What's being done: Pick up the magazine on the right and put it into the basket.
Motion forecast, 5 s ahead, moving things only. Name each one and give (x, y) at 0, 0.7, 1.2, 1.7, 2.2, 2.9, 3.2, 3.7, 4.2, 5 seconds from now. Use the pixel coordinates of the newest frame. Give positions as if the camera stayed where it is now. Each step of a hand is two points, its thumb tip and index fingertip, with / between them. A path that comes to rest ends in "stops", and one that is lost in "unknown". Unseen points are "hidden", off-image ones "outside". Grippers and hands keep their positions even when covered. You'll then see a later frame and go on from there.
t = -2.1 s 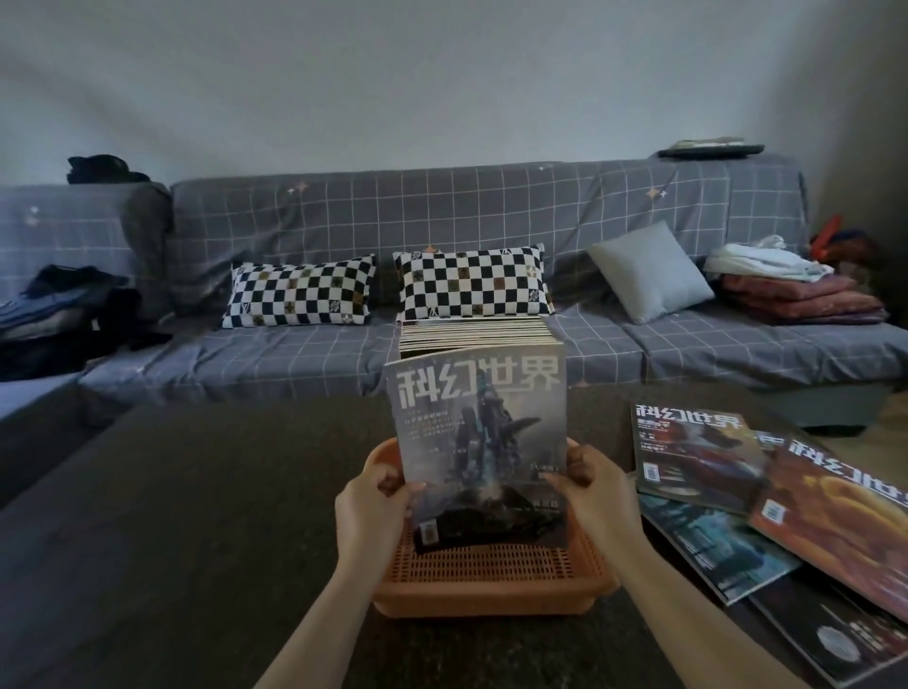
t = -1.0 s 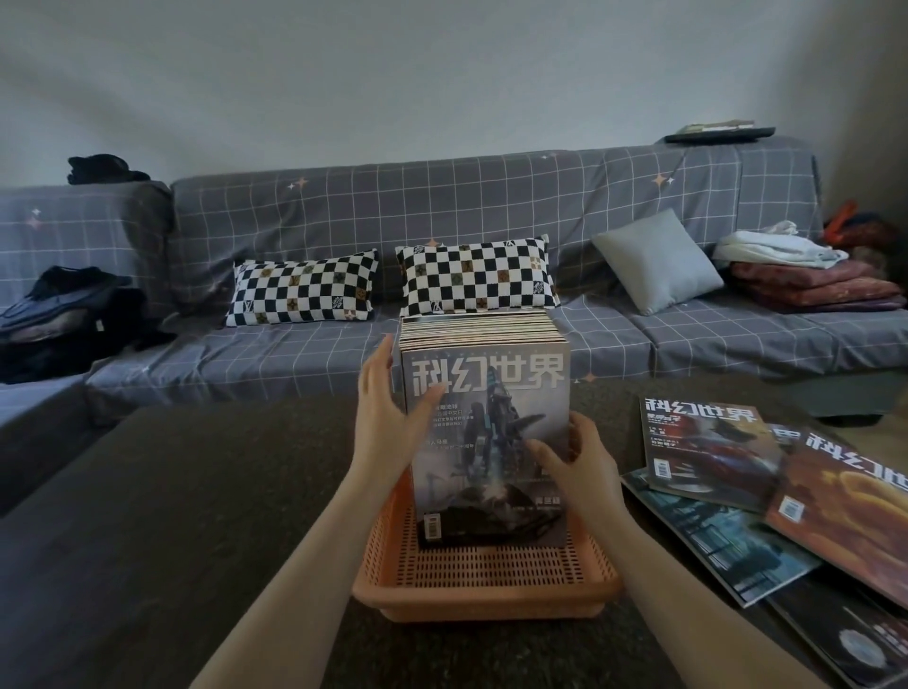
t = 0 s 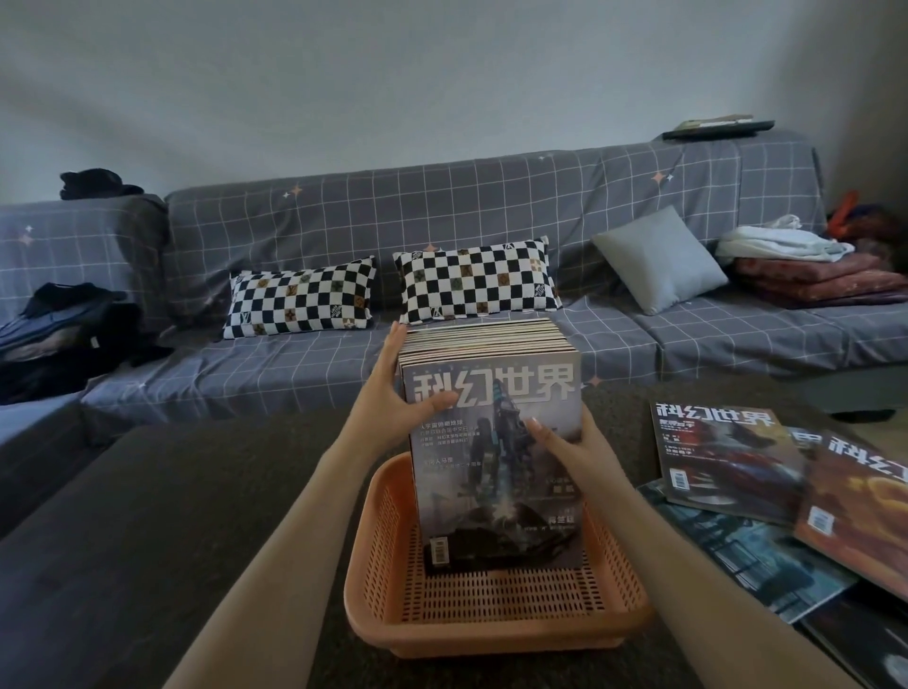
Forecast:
orange dragon magazine: (863, 514) (863, 514) (863, 514) (863, 514) (863, 514) (863, 514) (863, 514) (863, 514) (859, 535) (774, 456)
left hand: (458, 395)/(404, 324) (457, 400)/(415, 330) (459, 407)/(428, 361) (457, 418)/(428, 382) (465, 468)/(421, 406) (442, 460)/(392, 426) (502, 484)/(482, 469) (769, 509)/(760, 501) (826, 505)/(791, 493) (728, 485)/(717, 471)
right hand: (528, 422)/(548, 384) (531, 436)/(545, 398) (540, 439)/(557, 393) (527, 446)/(549, 399) (524, 469)/(541, 412) (540, 467)/(582, 419) (599, 483)/(620, 453) (831, 534)/(837, 523) outside (905, 573)/outside

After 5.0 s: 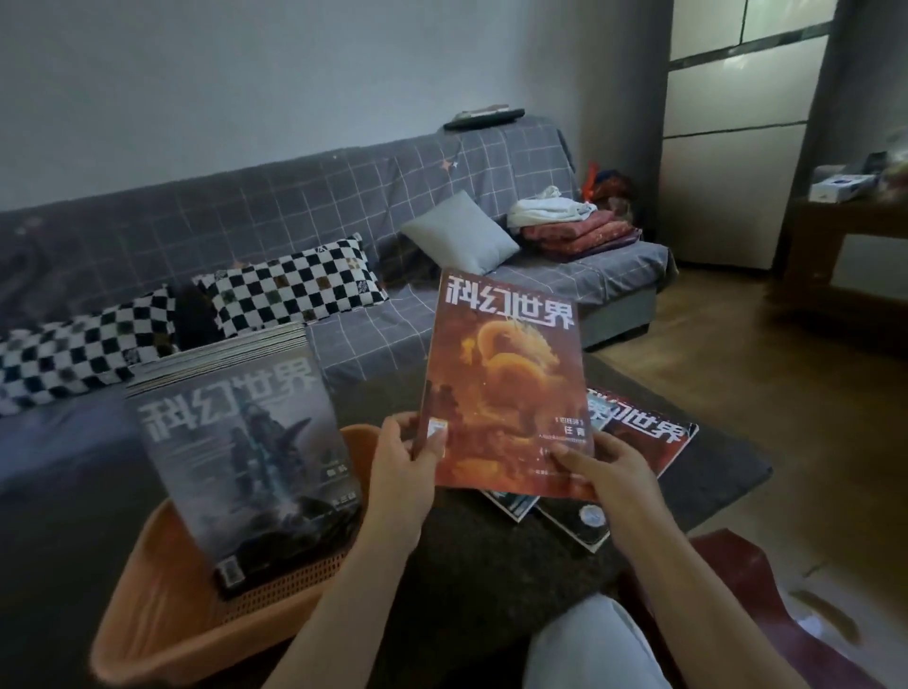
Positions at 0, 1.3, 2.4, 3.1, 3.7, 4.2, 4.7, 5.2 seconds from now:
orange dragon magazine: (508, 386) (289, 468) (269, 475) (248, 473) stops
brown magazine with red figure: (493, 398) (493, 398) (493, 398) (493, 398) (499, 395) (513, 407) (494, 399) (334, 396)
left hand: (438, 424)/(427, 415) (193, 541)/(179, 551) (197, 507)/(172, 509) (352, 463)/(357, 471) (465, 409)/(457, 413) (481, 417)/(467, 418) (445, 436)/(436, 437) (260, 476)/(247, 453)
right hand: (550, 447)/(568, 427) (323, 490)/(336, 441) (331, 466)/(350, 434) (396, 462)/(403, 439) (525, 412)/(537, 402) (553, 422)/(568, 420) (540, 434)/(551, 431) (393, 438)/(400, 409)

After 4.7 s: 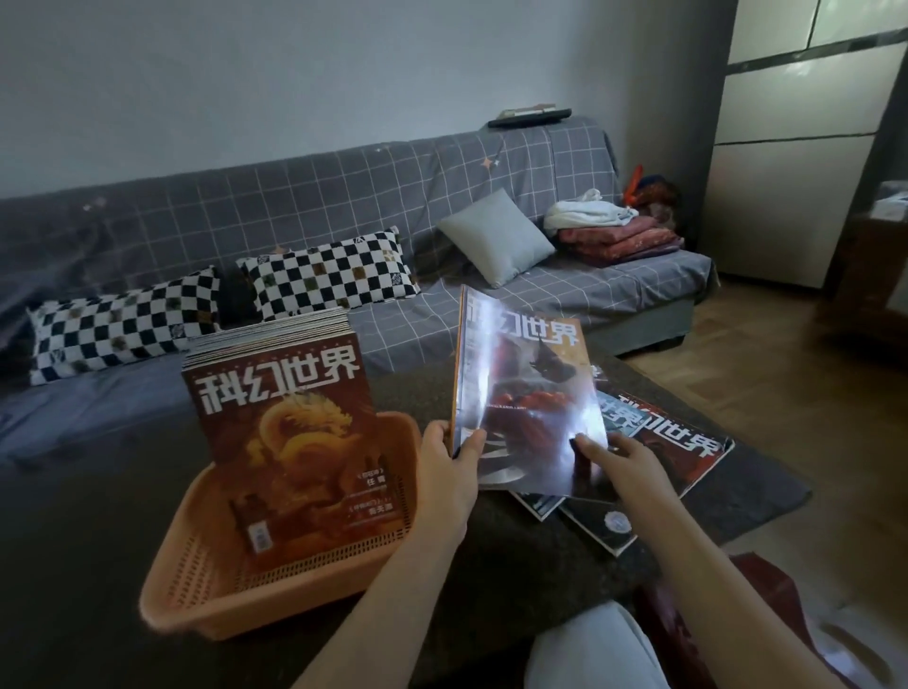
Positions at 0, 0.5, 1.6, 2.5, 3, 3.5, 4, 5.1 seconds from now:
brown magazine with red figure: (528, 398) (370, 382) (303, 457) (306, 457) (305, 457) (292, 454) stops
teal robot magazine: (613, 419) (613, 419) (613, 419) (613, 419) (613, 419) (613, 419) (613, 419) (560, 443)
left hand: (478, 429)/(469, 429) (304, 450)/(292, 427) (235, 514)/(222, 516) (248, 494)/(245, 480) (249, 494)/(254, 473) (265, 486)/(259, 486) (472, 431)/(474, 431) (531, 404)/(510, 404)
right hand: (573, 436)/(583, 434) (430, 426)/(439, 399) (382, 464)/(374, 429) (352, 468)/(370, 429) (351, 470)/(366, 432) (378, 457)/(389, 428) (524, 443)/(526, 431) (597, 449)/(625, 439)

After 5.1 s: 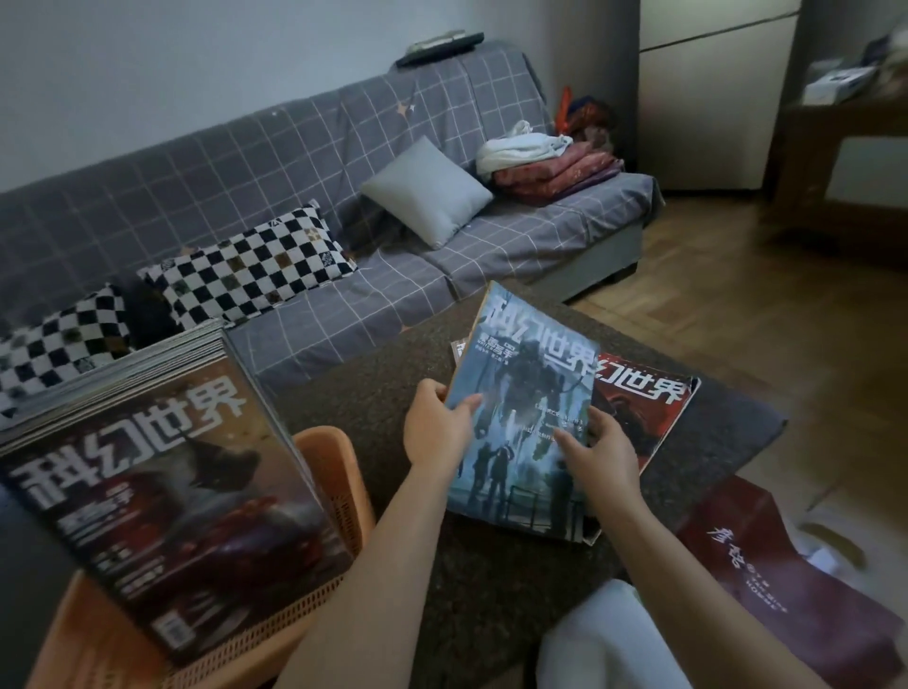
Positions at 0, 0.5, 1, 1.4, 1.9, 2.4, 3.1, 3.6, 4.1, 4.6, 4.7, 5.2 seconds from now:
teal robot magazine: (521, 415) (360, 419) (175, 497) (214, 525) (204, 526) (215, 520) (189, 524) stops
grey-purple magazine with figures: (534, 370) (534, 370) (534, 370) (534, 370) (534, 370) (534, 370) (534, 370) (516, 381) (525, 382) (468, 377) (433, 379) (241, 430)
left hand: (474, 388)/(450, 392) (264, 436)/(246, 450) (78, 554)/(63, 568) (129, 582)/(109, 607) (103, 589)/(84, 590) (109, 586)/(110, 569) (258, 508)/(256, 499) (469, 422)/(460, 416) (490, 389)/(483, 397) (385, 438)/(384, 433) (337, 455)/(337, 448) (123, 578)/(90, 560)
right hand: (555, 424)/(585, 405) (431, 408)/(436, 400) (254, 462)/(255, 455) (293, 488)/(304, 453) (282, 488)/(292, 454) (286, 488)/(289, 446) (352, 464)/(361, 433) (547, 413)/(565, 393) (573, 401)/(599, 387) (524, 418)/(514, 412) (489, 423)/(480, 409) (300, 493)/(296, 455)

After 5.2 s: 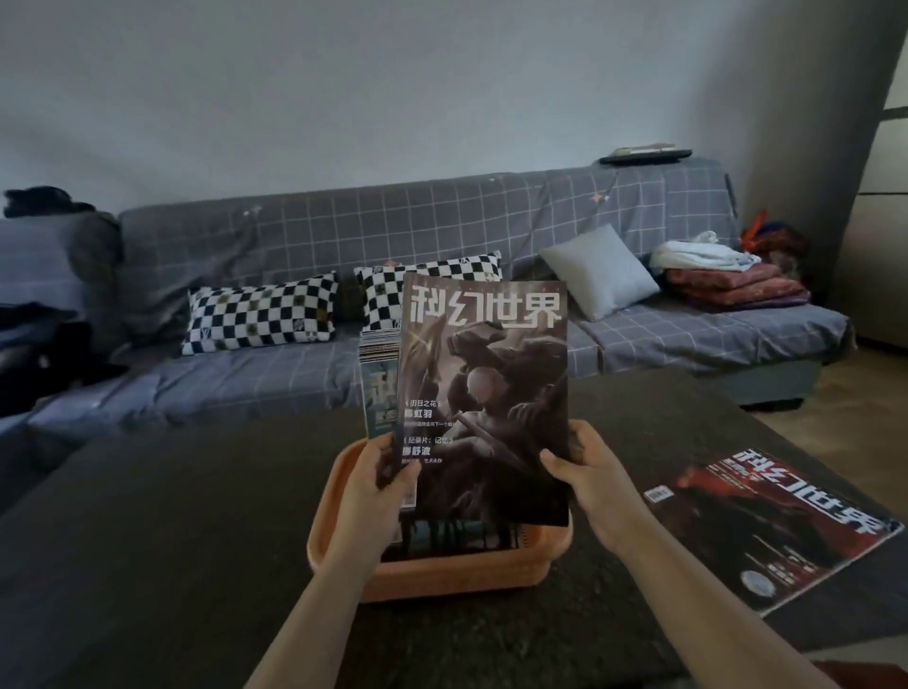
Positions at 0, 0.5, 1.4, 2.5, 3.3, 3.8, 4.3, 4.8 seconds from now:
grey-purple magazine with figures: (484, 401) (435, 452) (443, 458) (427, 450) (427, 450) (427, 450) (427, 450) hidden
dark red and black magazine: (766, 523) (766, 523) (766, 523) (766, 523) (758, 533) (737, 496) (557, 420) (441, 438)
left hand: (417, 461)/(418, 438) (378, 488)/(368, 485) (386, 479)/(375, 461) (531, 475)/(531, 466) (682, 495)/(648, 467) (690, 486)/(678, 485) (490, 443)/(485, 447) (392, 473)/(382, 461)
right hand: (539, 455)/(540, 429) (492, 478)/(502, 429) (486, 465)/(502, 424) (599, 493)/(599, 468) (760, 569)/(785, 548) (772, 561)/(810, 530) (618, 456)/(649, 415) (501, 447)/(513, 422)

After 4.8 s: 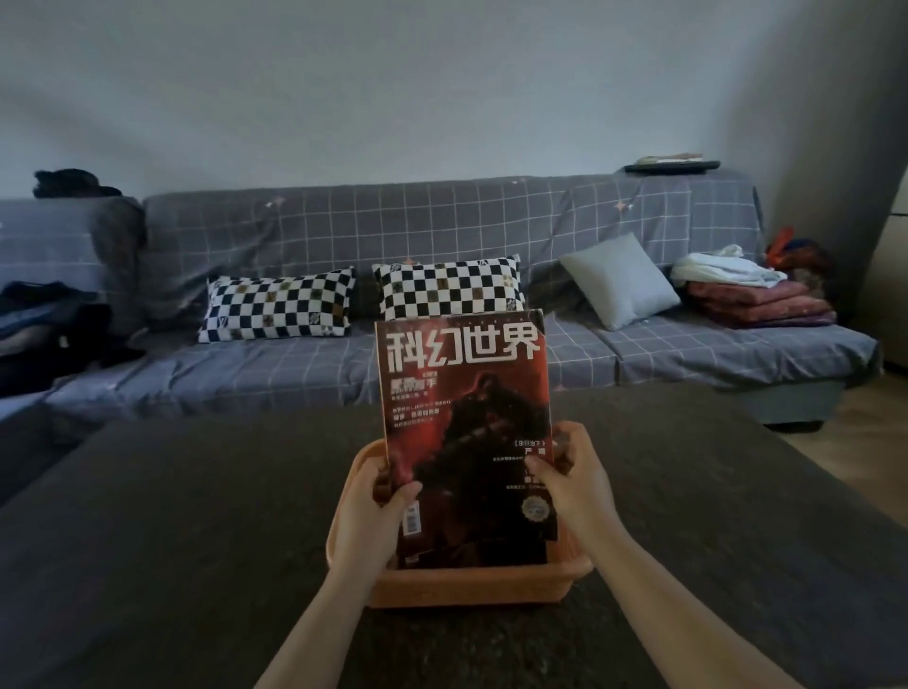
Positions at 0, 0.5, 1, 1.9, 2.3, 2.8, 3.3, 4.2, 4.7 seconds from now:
dark red and black magazine: (468, 443) (471, 467) (472, 467) (473, 459) (469, 460) (466, 459) (465, 452) (463, 457) (466, 460)
left hand: (417, 476)/(409, 464) (414, 488)/(397, 480) (439, 421)/(392, 373) (432, 423)/(408, 389) (430, 418)/(409, 389) (429, 419)/(411, 392) (433, 374)/(395, 324) (426, 388)/(406, 326) (431, 407)/(403, 373)
right hand: (529, 457)/(543, 431) (526, 479)/(539, 444) (490, 431)/(515, 385) (512, 423)/(498, 396) (508, 414)/(504, 389) (515, 410)/(506, 387) (503, 390)/(517, 332) (503, 400)/(521, 333) (503, 419)/(510, 372)

